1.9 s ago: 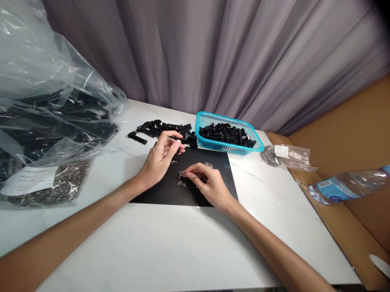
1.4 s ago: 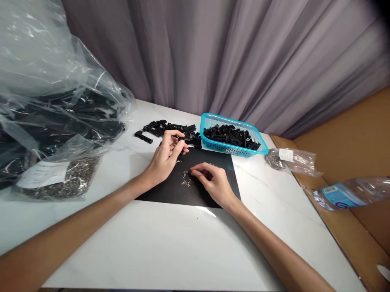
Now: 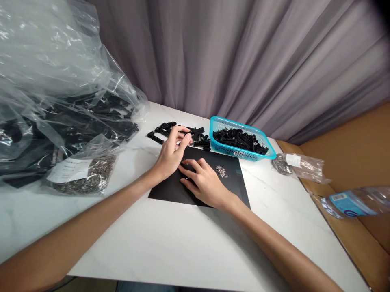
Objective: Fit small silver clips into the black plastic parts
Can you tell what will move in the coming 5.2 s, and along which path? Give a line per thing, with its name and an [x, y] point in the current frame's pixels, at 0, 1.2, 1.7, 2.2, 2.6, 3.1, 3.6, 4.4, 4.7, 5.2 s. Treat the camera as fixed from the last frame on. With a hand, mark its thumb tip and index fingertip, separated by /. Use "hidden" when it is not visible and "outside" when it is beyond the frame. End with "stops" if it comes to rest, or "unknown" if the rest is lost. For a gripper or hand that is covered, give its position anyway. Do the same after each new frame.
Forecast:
black plastic part: [183, 135] [187, 139] [188, 143] [190, 145] [191, 146] [197, 151] [208, 167] [211, 172] stops
left hand: [191, 135]/[191, 134] [196, 139]/[196, 139] [199, 143]/[198, 142] [200, 146]/[199, 146] [202, 147]/[200, 146] [206, 154]/[197, 149] [212, 182]/[215, 158] [210, 182]/[216, 162] stops
right hand: [183, 179]/[178, 169] [193, 194]/[188, 186] [194, 190]/[190, 179] [193, 187]/[190, 174] [181, 195]/[183, 174] [214, 168]/[210, 169] [223, 172]/[220, 173] [218, 176]/[217, 178] [213, 180]/[213, 182] [215, 184]/[211, 185]

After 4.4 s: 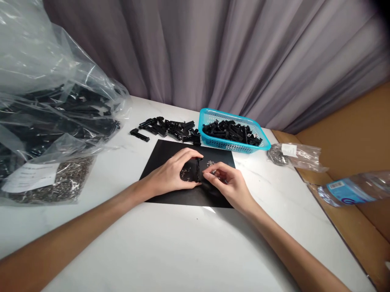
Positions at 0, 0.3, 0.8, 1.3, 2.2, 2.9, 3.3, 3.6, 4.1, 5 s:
small metal pick tool: hidden hidden hidden hidden [217, 177] [203, 182] [214, 176] [213, 174] [211, 173] hidden
right hand: [206, 174]/[205, 176] [200, 179]/[201, 180] [202, 183]/[199, 184] [200, 182]/[200, 184] [221, 165]/[213, 177] [210, 180]/[201, 184] [228, 165]/[216, 177] [216, 169]/[208, 161] [211, 172]/[207, 170] [214, 186]/[207, 177]

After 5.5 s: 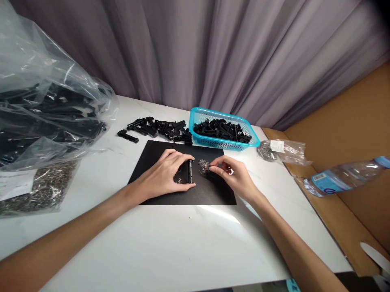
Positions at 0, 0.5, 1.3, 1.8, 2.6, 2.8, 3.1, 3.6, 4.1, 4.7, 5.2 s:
black plastic part: [190, 171] [195, 181] stops
left hand: [194, 185]/[195, 161] [200, 200]/[198, 171] [200, 200]/[199, 173] [200, 200]/[200, 172] [201, 199]/[200, 172] [201, 199]/[201, 172] [200, 199]/[201, 172] [201, 200]/[200, 172] [200, 202]/[197, 174] [202, 200]/[198, 174] [200, 199]/[197, 174]
right hand: [211, 168]/[212, 168] [207, 171]/[207, 173] [205, 174]/[202, 174] [206, 174]/[204, 174] [204, 176]/[204, 174] [203, 177]/[202, 175] [203, 172]/[202, 172] [203, 169]/[203, 170] [199, 172]/[199, 174] [201, 172]/[199, 173] [202, 176]/[195, 174]

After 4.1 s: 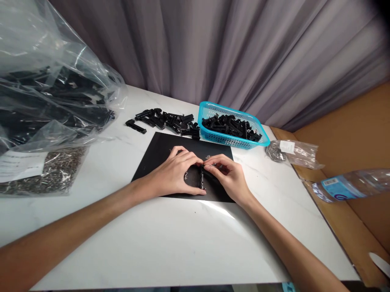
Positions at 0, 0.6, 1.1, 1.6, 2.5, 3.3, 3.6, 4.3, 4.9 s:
black plastic part: [202, 177] [202, 177] [201, 177] [202, 178] [202, 176] [203, 176] [201, 164] hidden hidden
left hand: [205, 196]/[203, 168] [207, 194]/[204, 168] [205, 193]/[203, 168] [205, 192]/[201, 168] [206, 193]/[202, 168] [206, 193]/[203, 169] [203, 179]/[204, 158] [140, 130]/[139, 128] [143, 131]/[151, 127]
right hand: [206, 166]/[205, 168] [208, 166]/[205, 167] [209, 170]/[201, 167] [209, 172]/[200, 166] [218, 157]/[213, 162] [230, 151]/[220, 165] [202, 170]/[204, 171] [222, 118]/[225, 120] [188, 169]/[182, 160]

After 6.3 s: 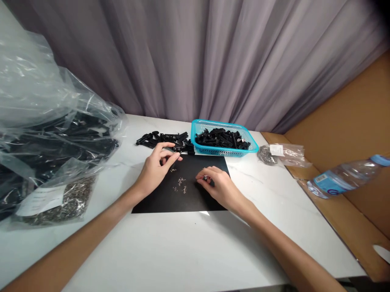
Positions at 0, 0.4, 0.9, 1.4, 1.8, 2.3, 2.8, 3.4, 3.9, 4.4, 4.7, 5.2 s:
black plastic part: [171, 150] [179, 161] [188, 168] [192, 174] [192, 174] [193, 175] [192, 177] [189, 177] [189, 168] stops
left hand: [179, 154]/[176, 147] [190, 163]/[191, 157] [193, 179]/[195, 158] [196, 185]/[198, 163] [195, 184]/[197, 162] [193, 184]/[199, 165] [191, 183]/[198, 165] [191, 183]/[196, 167] [198, 181]/[192, 160] [197, 181]/[192, 162] [194, 179]/[191, 162] [193, 177]/[190, 161]
right hand: [199, 180]/[197, 181] [200, 179]/[196, 178] [199, 174]/[201, 176] [196, 179]/[199, 180] [193, 183]/[195, 184] [194, 187]/[194, 190] [195, 187]/[196, 189] [190, 186]/[194, 189] [211, 162]/[203, 172] [205, 164]/[201, 176] [203, 168]/[198, 178] [202, 170]/[196, 179]

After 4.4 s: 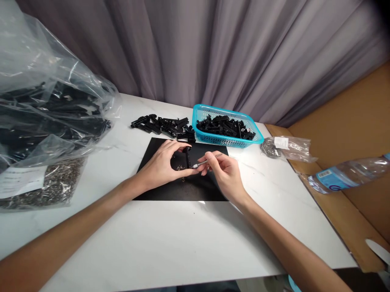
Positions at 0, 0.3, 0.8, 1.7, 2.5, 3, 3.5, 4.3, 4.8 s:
black plastic part: [188, 157] [186, 158] [185, 157] [183, 154] [194, 171] [196, 175] [197, 176] stops
small metal pick tool: [199, 165] [197, 166] [196, 167] hidden hidden hidden hidden hidden [202, 179]
left hand: [195, 170]/[191, 149] [192, 167]/[190, 150] [191, 166]/[189, 147] [194, 164]/[186, 144] [203, 188]/[198, 163] [206, 191]/[195, 169] [207, 192]/[197, 169] [206, 192]/[197, 171] [204, 189]/[196, 171]
right hand: [206, 151]/[201, 164] [204, 155]/[197, 167] [203, 158]/[195, 167] [208, 175]/[200, 171] [210, 160]/[212, 162] [199, 164]/[201, 165] [200, 166]/[199, 167] [201, 167]/[201, 168] [202, 168]/[201, 172]

